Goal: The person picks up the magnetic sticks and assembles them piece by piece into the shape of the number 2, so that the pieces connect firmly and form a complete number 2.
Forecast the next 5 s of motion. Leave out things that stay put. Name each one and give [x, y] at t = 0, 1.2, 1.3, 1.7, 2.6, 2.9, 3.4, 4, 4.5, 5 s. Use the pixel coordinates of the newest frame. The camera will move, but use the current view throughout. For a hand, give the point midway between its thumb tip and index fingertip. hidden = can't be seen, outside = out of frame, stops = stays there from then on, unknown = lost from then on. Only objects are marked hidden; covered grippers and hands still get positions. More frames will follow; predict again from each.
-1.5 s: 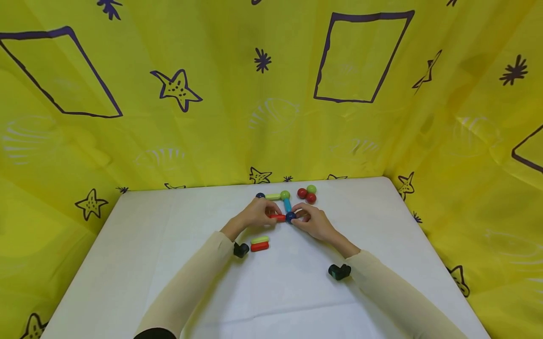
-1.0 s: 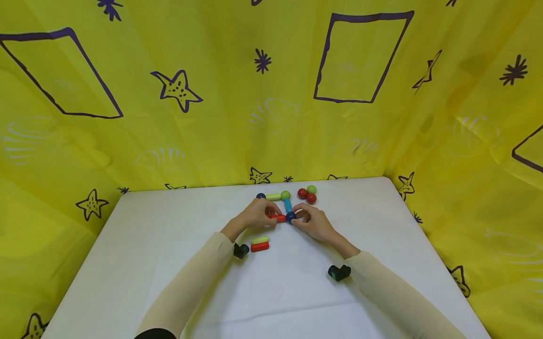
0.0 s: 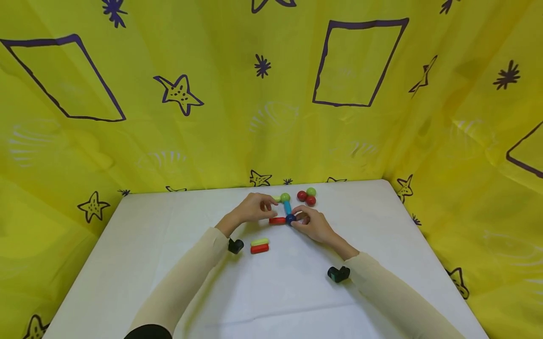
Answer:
red magnetic ball: [302, 196] [302, 196] [302, 196] [302, 196] [303, 196] [303, 196] [296, 187] [278, 190] [262, 203] [260, 217]
left hand: [281, 211] [293, 188] [297, 188] [304, 191] [307, 195] [307, 196] [302, 189] [285, 192] [269, 206] [266, 219]

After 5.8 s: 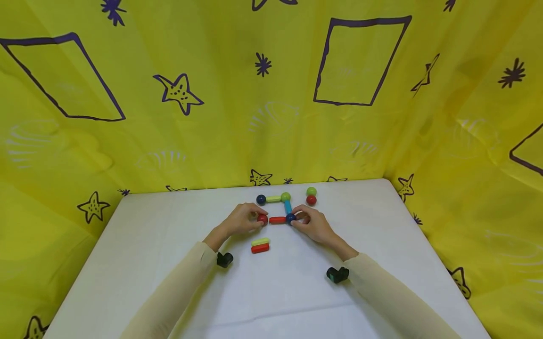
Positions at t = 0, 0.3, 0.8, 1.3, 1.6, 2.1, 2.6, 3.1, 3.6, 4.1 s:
red magnetic stick: [277, 220] [277, 220] [276, 217] [274, 212] stops
right hand: [295, 220] [295, 220] [293, 216] [291, 212] [291, 212] [291, 212] [293, 211] [279, 225] [263, 238] [259, 243]

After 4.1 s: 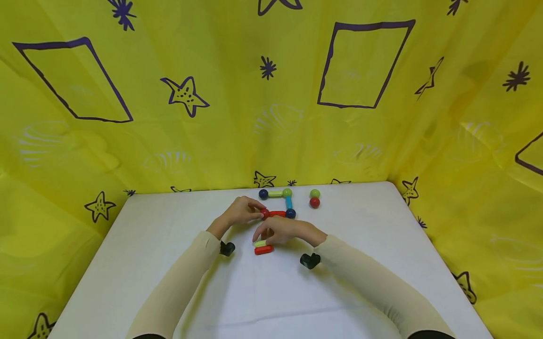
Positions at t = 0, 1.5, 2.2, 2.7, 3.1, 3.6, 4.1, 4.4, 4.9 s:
light green magnetic stick: [261, 243] [282, 231] [284, 231] [273, 228] [270, 225] stops
right hand: [263, 244] [283, 231] [285, 229] [275, 224] [272, 223] [270, 224] [269, 224] [269, 224] [279, 222]

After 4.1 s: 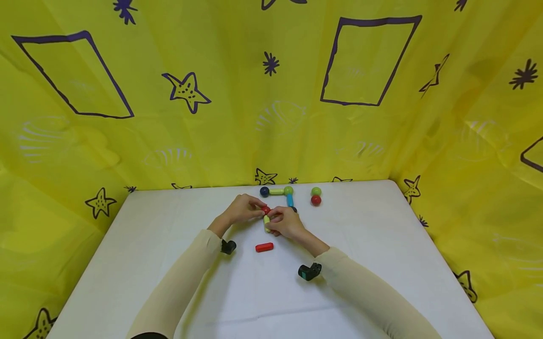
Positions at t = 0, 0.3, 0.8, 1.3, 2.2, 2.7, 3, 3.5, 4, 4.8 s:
red magnetic ball: [316, 200] [316, 200] [316, 200] [316, 200] [316, 200] [313, 201] [313, 200] [312, 199] [312, 203] [301, 215]
right hand: [270, 222] [270, 222] [281, 220] [308, 212] [318, 199] [317, 200] [316, 199] [316, 199] [317, 202] [305, 215]

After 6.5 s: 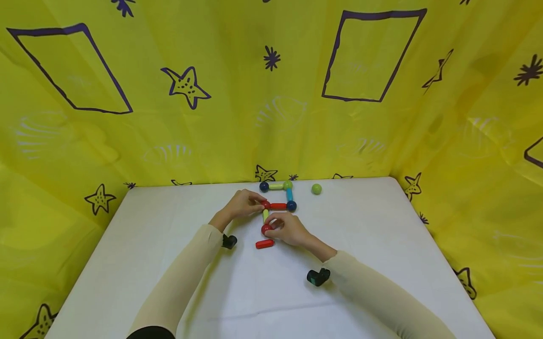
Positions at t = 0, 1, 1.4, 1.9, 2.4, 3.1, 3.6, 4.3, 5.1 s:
red magnetic stick: [265, 244] [265, 244] [265, 244] [265, 244] [265, 244] [263, 247] [265, 249] [282, 235] [288, 227]
right hand: [268, 230] [274, 230] [277, 234] [274, 239] [269, 245] [263, 249] [265, 251] [283, 236] [291, 227]

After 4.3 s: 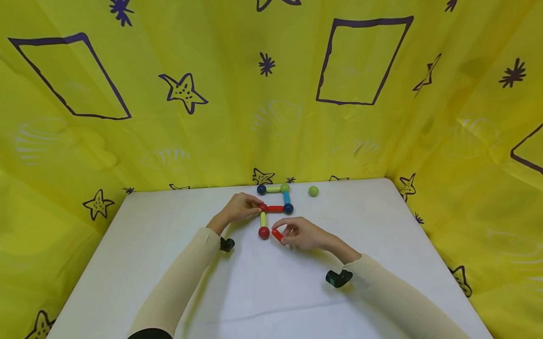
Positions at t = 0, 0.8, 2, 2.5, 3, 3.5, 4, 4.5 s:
right hand: [280, 238] [288, 229] [281, 233] [281, 234] [281, 234] [281, 225] [299, 211] [313, 195]

